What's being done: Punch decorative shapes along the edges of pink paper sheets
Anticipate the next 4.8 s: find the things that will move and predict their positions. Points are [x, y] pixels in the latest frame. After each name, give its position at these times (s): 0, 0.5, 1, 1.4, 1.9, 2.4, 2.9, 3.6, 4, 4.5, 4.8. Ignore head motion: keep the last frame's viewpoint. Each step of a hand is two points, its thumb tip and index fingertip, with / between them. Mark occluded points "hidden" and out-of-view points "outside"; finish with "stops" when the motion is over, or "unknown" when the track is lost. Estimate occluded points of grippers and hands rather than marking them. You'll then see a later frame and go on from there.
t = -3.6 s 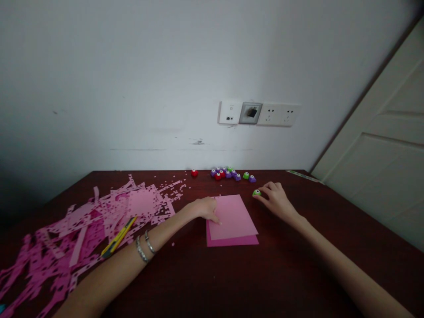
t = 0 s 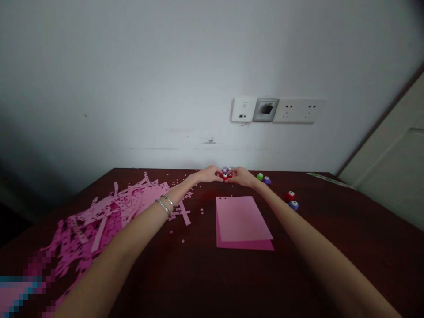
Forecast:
red craft punch: [225, 177] [233, 190] stops
light pink paper sheet: [241, 218] [241, 218] [241, 218] [240, 219] [241, 218] [240, 218] [238, 217] [237, 215] [237, 214] stops
left hand: [224, 181]/[224, 181] [232, 194]/[232, 191] [232, 195]/[232, 192] [224, 196]/[221, 191] [219, 200]/[215, 198] [220, 197]/[216, 197] [219, 196]/[215, 197] [218, 195]/[214, 196] [218, 193]/[214, 194] [219, 192]/[214, 193] [220, 187]/[212, 190]
right hand: [225, 181]/[226, 179] [235, 194]/[233, 191] [235, 195]/[233, 191] [243, 195]/[242, 192] [243, 199]/[243, 197] [246, 196]/[243, 198] [244, 195]/[245, 199] [244, 194]/[244, 198] [243, 192]/[243, 195] [243, 191]/[243, 193] [242, 188]/[244, 191]

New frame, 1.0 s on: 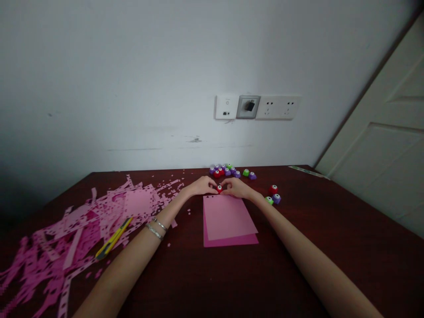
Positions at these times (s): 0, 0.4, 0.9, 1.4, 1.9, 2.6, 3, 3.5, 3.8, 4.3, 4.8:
light pink paper sheet: [228, 216] [227, 216] [228, 216] [228, 215] [226, 215] [224, 213] stops
left hand: [218, 193]/[219, 190] [211, 195]/[208, 190] [206, 199]/[203, 198] [207, 197]/[203, 197] [206, 195]/[202, 196] [206, 194]/[201, 195] [205, 193]/[201, 194] [207, 191]/[202, 193] [207, 187]/[199, 190] [214, 183]/[205, 187] [216, 193]/[209, 198]
right hand: [222, 193]/[220, 189] [229, 193]/[229, 190] [229, 196]/[229, 195] [232, 193]/[230, 196] [230, 193]/[231, 196] [230, 192]/[231, 195] [230, 190]/[230, 192] [230, 189]/[230, 191] [229, 185]/[231, 188] [218, 179]/[223, 187] [216, 184]/[222, 191]

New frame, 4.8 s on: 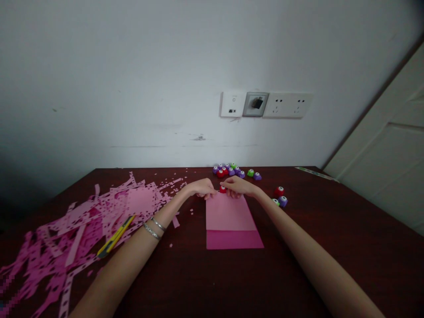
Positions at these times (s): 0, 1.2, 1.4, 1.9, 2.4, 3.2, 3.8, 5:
left hand: [219, 193]/[212, 198] [229, 185]/[219, 191] [228, 186]/[218, 191] [230, 188]/[217, 192] [229, 188]/[218, 194] [227, 185]/[217, 188] [221, 203]/[209, 200] [220, 205]/[208, 202]
right hand: [220, 184]/[225, 191] [220, 188]/[230, 192] [221, 188]/[229, 194] [219, 189]/[231, 191] [219, 190]/[230, 191] [220, 187]/[231, 191] [226, 193]/[223, 188] [224, 191]/[222, 189]

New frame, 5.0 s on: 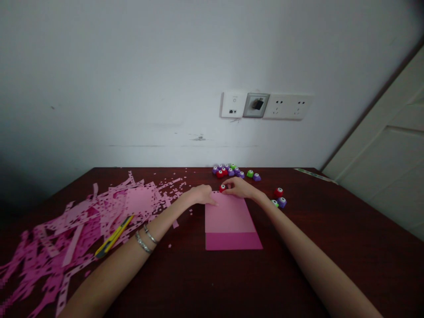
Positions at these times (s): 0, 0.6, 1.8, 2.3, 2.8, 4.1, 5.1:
red craft punch: [223, 188] [238, 179] hidden hidden hidden hidden [264, 191]
red craft punch: [220, 175] [220, 175] [220, 175] [220, 175] [220, 175] [220, 173] [225, 190]
light pink paper sheet: [227, 212] [227, 211] [226, 211] [227, 212] [230, 221] stops
left hand: [219, 205]/[207, 202] [218, 206]/[208, 203] [210, 196]/[207, 192] [208, 192]/[205, 195] [208, 200]/[205, 201] [221, 176]/[220, 176] [225, 194]/[224, 190]
right hand: [224, 191]/[221, 189] [236, 182]/[237, 182] [245, 193]/[241, 190] [239, 190]/[231, 186] [238, 190]/[234, 191] [240, 188]/[239, 191] [229, 193]/[226, 189]

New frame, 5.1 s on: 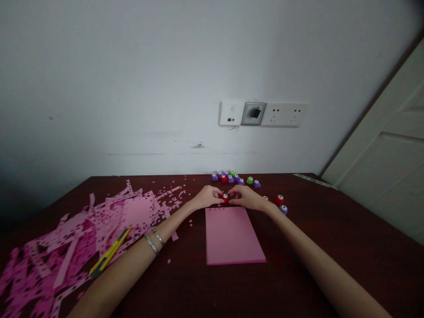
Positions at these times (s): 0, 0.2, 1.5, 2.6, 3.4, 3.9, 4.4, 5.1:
light pink paper sheet: [231, 233] [231, 233] [231, 233] [229, 230] [226, 227] stops
left hand: [225, 202]/[224, 198] [225, 204]/[223, 200] [210, 213]/[209, 209] [210, 208]/[203, 209] [207, 205]/[202, 206] [207, 205]/[202, 206] [210, 200]/[202, 201] [230, 197]/[218, 202]
right hand: [230, 202]/[227, 197] [229, 203]/[225, 199] [239, 210]/[242, 209] [238, 204]/[237, 206] [236, 201]/[234, 203] [235, 200]/[234, 203] [235, 195]/[239, 198] [222, 198]/[233, 205]

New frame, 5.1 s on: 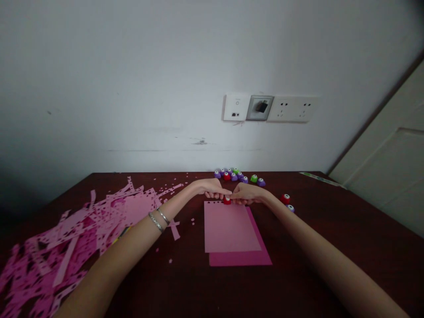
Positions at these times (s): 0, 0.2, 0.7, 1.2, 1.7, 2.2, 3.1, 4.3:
left hand: [233, 196]/[221, 200] [232, 199]/[222, 204] [233, 199]/[221, 204] [235, 199]/[223, 204] [225, 216]/[212, 214] [223, 220]/[212, 217] [221, 215]/[210, 213] [229, 198]/[222, 203]
right hand: [225, 197]/[236, 204] [225, 198]/[234, 207] [223, 200]/[235, 206] [227, 199]/[234, 204] [229, 199]/[231, 198] [228, 202]/[225, 200] [229, 205]/[225, 200] [226, 199]/[233, 204]

